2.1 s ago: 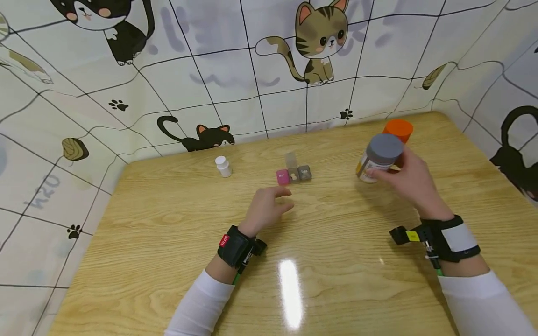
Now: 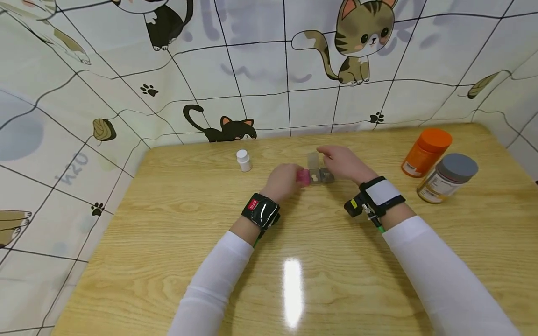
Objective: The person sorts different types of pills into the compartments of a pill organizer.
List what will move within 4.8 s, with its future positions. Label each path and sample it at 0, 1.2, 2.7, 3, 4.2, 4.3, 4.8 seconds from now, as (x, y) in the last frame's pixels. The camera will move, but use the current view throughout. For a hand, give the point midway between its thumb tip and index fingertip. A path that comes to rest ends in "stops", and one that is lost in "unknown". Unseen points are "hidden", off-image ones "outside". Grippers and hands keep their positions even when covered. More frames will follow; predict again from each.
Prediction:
pink and gray pill organizer: (315, 175) (315, 174) (315, 174) (308, 175) (304, 176) stops
right hand: (324, 152) (319, 187) (318, 190) (314, 182) stops

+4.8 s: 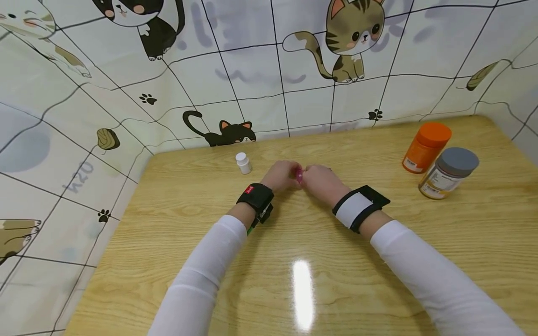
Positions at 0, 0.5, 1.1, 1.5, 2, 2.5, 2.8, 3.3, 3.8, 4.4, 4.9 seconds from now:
pink and gray pill organizer: (300, 175) (303, 174) (313, 174) (315, 175) (316, 175) (315, 176) (320, 174) stops
small white pill bottle: (244, 165) (244, 165) (244, 165) (244, 165) (244, 165) (244, 165) (244, 165) (244, 165) (243, 167) (291, 161) (318, 173)
small white bottle cap: (241, 157) (241, 157) (241, 157) (241, 157) (241, 157) (241, 157) (241, 157) (241, 157) (242, 158) (290, 150) (319, 163)
left hand: (305, 179) (305, 178) (304, 181) (304, 182) (305, 183) (305, 184) (300, 181) (246, 145) (248, 163) (297, 157) (324, 171)
right hand: (310, 182) (309, 180) (304, 162) (307, 157) (307, 157) (307, 159) (306, 148) (359, 169) (366, 189) (350, 168) (320, 168)

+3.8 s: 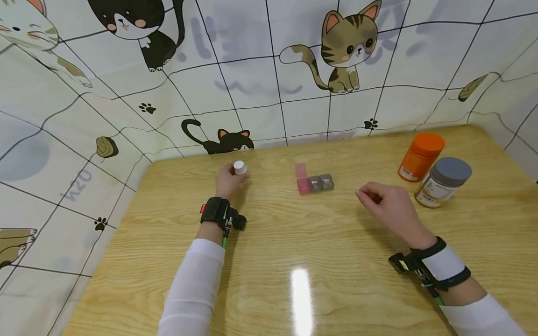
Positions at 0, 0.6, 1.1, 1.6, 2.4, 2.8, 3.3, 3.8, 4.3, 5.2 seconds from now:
small white pill bottle: (241, 175) (288, 169) (314, 181) (314, 181) (314, 180) (314, 185) (321, 202) (322, 208) stops
small white bottle cap: (240, 165) (287, 158) (316, 171) (317, 170) (317, 170) (318, 175) (323, 193) (322, 197) (325, 193) (441, 214)
left hand: (246, 170) (293, 165) (320, 179) (321, 180) (319, 180) (322, 185) (329, 200) (326, 208) stops
right hand: (361, 196) (346, 176) (316, 175) (316, 173) (315, 174) (317, 178) (322, 196) (324, 202) (327, 197) (442, 211)

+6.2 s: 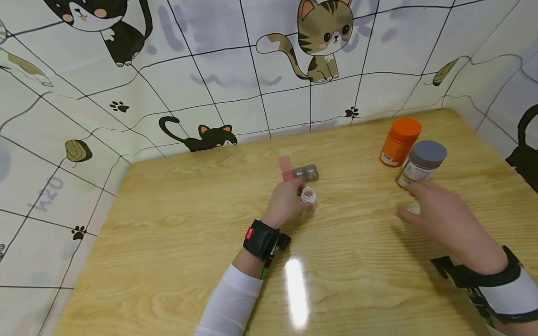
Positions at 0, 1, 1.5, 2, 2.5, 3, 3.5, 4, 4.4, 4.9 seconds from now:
pink and gray pill organizer: (300, 174) (300, 174) (300, 174) (297, 174) (294, 179) stops
small white pill bottle: (308, 198) (309, 199) (310, 198) (311, 194) (302, 169) (291, 171) (289, 172) (289, 173) (288, 174) (292, 169)
left hand: (312, 200) (299, 191) (287, 174) stops
right hand: (389, 200) (310, 199) (311, 199) (313, 195) (308, 171) (296, 167) (293, 168) (291, 169) (289, 170) (297, 167)

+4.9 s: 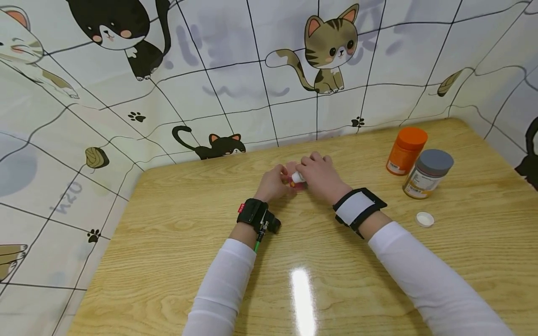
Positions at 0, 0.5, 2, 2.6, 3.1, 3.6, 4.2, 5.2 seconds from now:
small white pill bottle: (299, 176) (314, 182) (316, 210) (316, 209) (315, 210) stops
small white bottle cap: (425, 219) (425, 219) (425, 219) (425, 219) (425, 219) (425, 219) (427, 210) (313, 204)
left hand: (295, 184) (295, 184) (295, 185) (321, 210) stops
right hand: (304, 174) (316, 184) (319, 212) (319, 213) (330, 205) (441, 221) (426, 214) (317, 206)

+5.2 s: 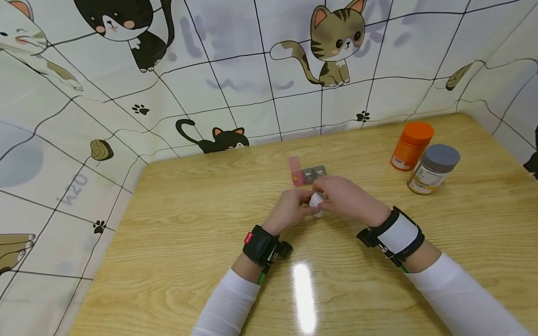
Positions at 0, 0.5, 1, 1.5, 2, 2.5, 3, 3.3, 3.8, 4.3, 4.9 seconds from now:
small white pill bottle: (318, 209) (317, 210) (317, 210) (316, 209) (317, 209) (317, 209) (316, 208) (317, 207) (357, 193) (442, 208) (440, 209)
small white bottle cap: (317, 199) (317, 199) (318, 198) (317, 199) (316, 200) (316, 200) (317, 199) (317, 200) (360, 182) (449, 198) (448, 197)
left hand: (325, 206) (324, 205) (324, 206) (324, 211) (323, 211) (323, 211) (323, 212) (323, 211) (318, 207) (317, 207) (304, 196)
right hand: (320, 202) (318, 203) (320, 204) (317, 204) (318, 201) (318, 198) (318, 206) (318, 206) (360, 190) (450, 202) (432, 194)

